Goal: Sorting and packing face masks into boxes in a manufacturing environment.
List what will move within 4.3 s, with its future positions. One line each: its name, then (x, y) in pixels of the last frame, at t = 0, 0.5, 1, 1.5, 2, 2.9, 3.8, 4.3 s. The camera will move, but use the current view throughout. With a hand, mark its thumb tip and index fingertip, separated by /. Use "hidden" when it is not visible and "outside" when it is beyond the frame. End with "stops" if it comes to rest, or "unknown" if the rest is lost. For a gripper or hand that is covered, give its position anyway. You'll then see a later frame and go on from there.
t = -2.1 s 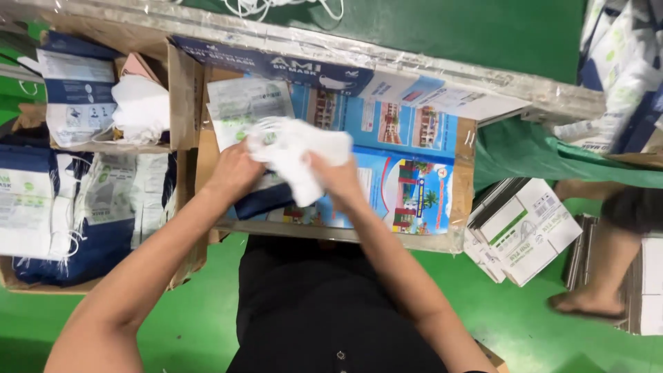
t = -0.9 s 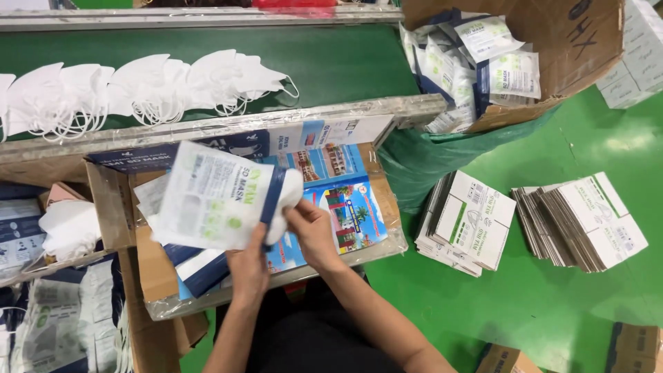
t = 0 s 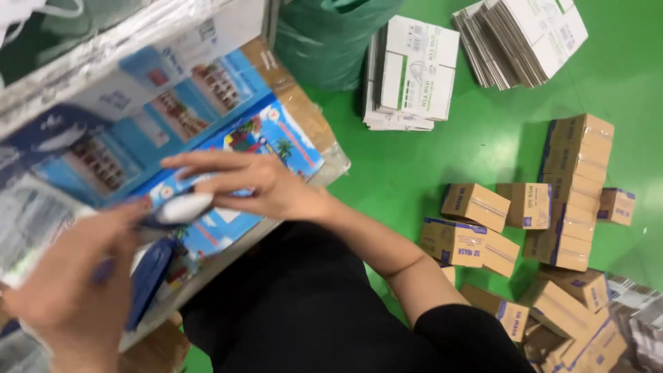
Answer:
white and navy mask pouch: (155, 214) (226, 202) (216, 177) outside stops
left hand: (138, 226)/(124, 219) (156, 217)/(144, 211) (137, 189)/(143, 197) outside outside (90, 145)/outside outside outside
right hand: (214, 204)/(201, 197) (238, 160)/(218, 145) (225, 164)/(211, 112) outside outside outside outside outside

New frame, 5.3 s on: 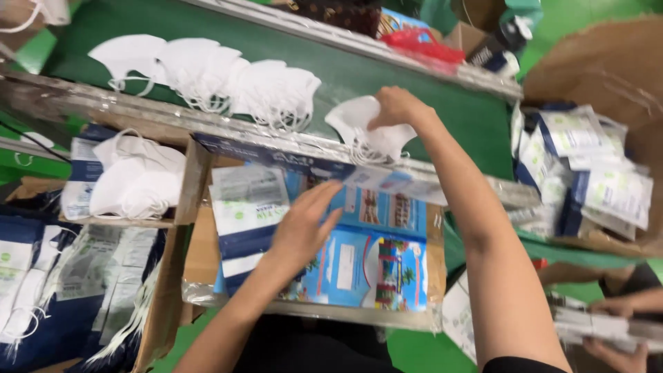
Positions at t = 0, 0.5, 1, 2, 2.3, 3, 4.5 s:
stack of white masks: (368, 126) (397, 229) (383, 256) (386, 253) (383, 247) (367, 248) (344, 246)
white and navy mask pouch: (251, 207) (251, 207) (251, 207) (251, 207) (251, 207) (266, 210) (299, 199)
left hand: (339, 214)/(336, 183) (376, 227)/(391, 203) (366, 273)/(379, 216) (382, 250)/(369, 222) (380, 258)/(378, 221) (303, 253)/(304, 243) (317, 230)/(311, 221)
right hand: (371, 128)/(375, 102) (421, 237)/(432, 203) (375, 258)/(387, 221) (399, 256)/(428, 221) (391, 261)/(411, 230) (365, 253)/(362, 240) (348, 246)/(342, 236)

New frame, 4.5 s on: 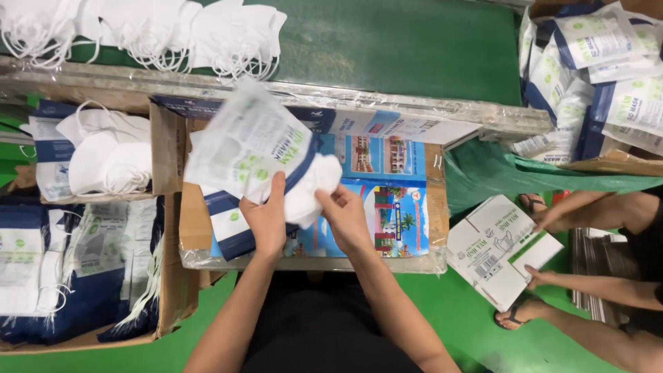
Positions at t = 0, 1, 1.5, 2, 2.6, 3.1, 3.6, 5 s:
white and navy mask pouch: (252, 145) (377, 214) (390, 218) (657, 46) stops
stack of white masks: (238, 36) (238, 36) (238, 36) (238, 36) (329, 28) (368, 179) (354, 183) (375, 213)
white and navy mask pouch: hidden (253, 163) (253, 163) (253, 163) (253, 163) (253, 163) (253, 163) (347, 185)
left hand: (282, 176)/(277, 168) (349, 205)/(349, 182) (333, 189)/(328, 189) (307, 173)/(304, 151) (337, 151)/(314, 98) (355, 195)/(360, 164) (352, 200)/(341, 150) (344, 198)/(341, 191)
right hand: (319, 188)/(314, 178) (352, 217)/(346, 207) (395, 177)/(409, 144) (434, 65)/(423, 52) (332, 35)/(338, 15) (368, 196)/(389, 151) (346, 207)/(364, 161) (363, 203)/(369, 199)

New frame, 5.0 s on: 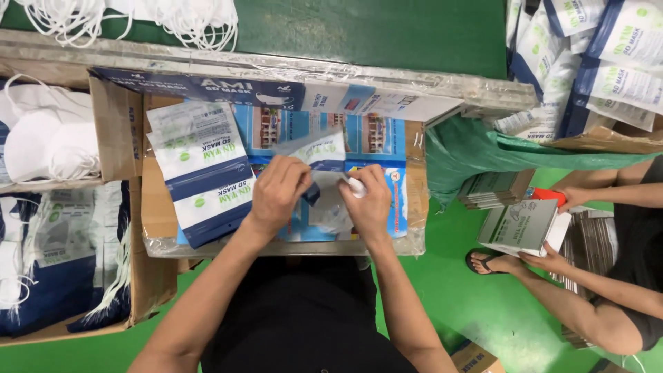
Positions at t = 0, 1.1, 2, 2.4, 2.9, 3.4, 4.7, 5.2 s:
white and navy mask pouch: (316, 166) (291, 164) (283, 190) (311, 190) (418, 118) (584, 7) hidden hidden
stack of white masks: (192, 19) (192, 19) (192, 19) (192, 19) (192, 19) (294, 12) (318, 181) (233, 194)
left hand: (314, 180)/(310, 173) (302, 183)/(291, 166) (261, 175)/(255, 170) (303, 181)/(300, 181) (252, 225)/(221, 170) (302, 156)/(266, 96) (291, 197)/(280, 149) (213, 185)/(210, 179)

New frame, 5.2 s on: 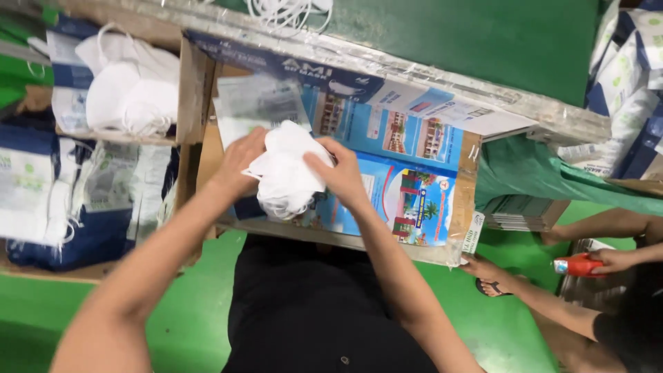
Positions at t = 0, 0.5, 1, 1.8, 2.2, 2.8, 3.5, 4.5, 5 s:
stack of white masks: (287, 168) (333, 182) (324, 165) hidden hidden hidden hidden hidden hidden
white and navy mask pouch: (259, 112) (307, 110) (280, 99) (380, 150) (445, 203) (660, 116) outside hidden hidden
stack of white masks: (290, 10) (290, 10) (290, 10) (290, 10) (290, 10) (290, 10) outside (377, 121) (389, 170)
left hand: (273, 155)/(272, 149) (316, 164)/(317, 161) (307, 144)/(294, 130) (349, 181)/(333, 151) (357, 170)/(365, 163) (365, 147)/(367, 133) (403, 113)/(398, 70) (371, 150)/(360, 119) (371, 182)/(386, 130)
right hand: (312, 159)/(313, 146) (341, 161)/(352, 151) (341, 166)/(339, 152) (376, 172)/(378, 159) (417, 192)/(425, 181) (565, 151)/(554, 128) (406, 6)/outside (366, 169)/(384, 118) (370, 183)/(405, 138)

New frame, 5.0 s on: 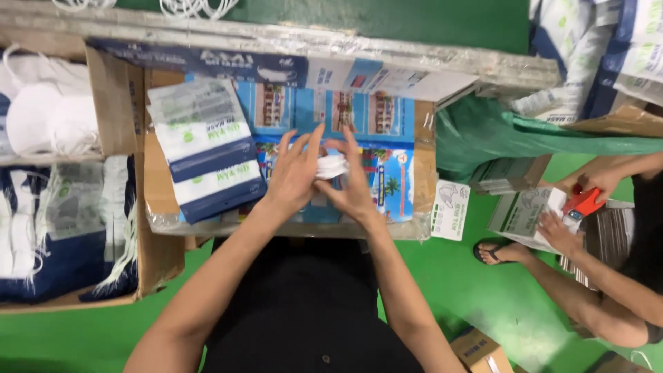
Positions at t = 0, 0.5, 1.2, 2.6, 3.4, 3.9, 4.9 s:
stack of white masks: (330, 167) (319, 184) (245, 158) hidden hidden hidden hidden
white and navy mask pouch: (202, 130) (202, 130) (197, 133) (326, 182) (436, 109) outside outside
stack of white masks: (197, 7) (197, 7) (197, 7) (197, 7) (197, 7) outside (335, 174)
left hand: (320, 181)/(319, 128) (302, 179)/(304, 167) (236, 165)/(238, 150) (312, 172)/(314, 156) (265, 164)/(260, 145) (275, 174)/(265, 140) (332, 192)/(325, 130)
right hand: (318, 182)/(344, 132) (323, 186)/(320, 161) (265, 153)/(267, 141) (334, 185)/(330, 180) (421, 137)/(411, 128) outside (325, 190)/(340, 146)

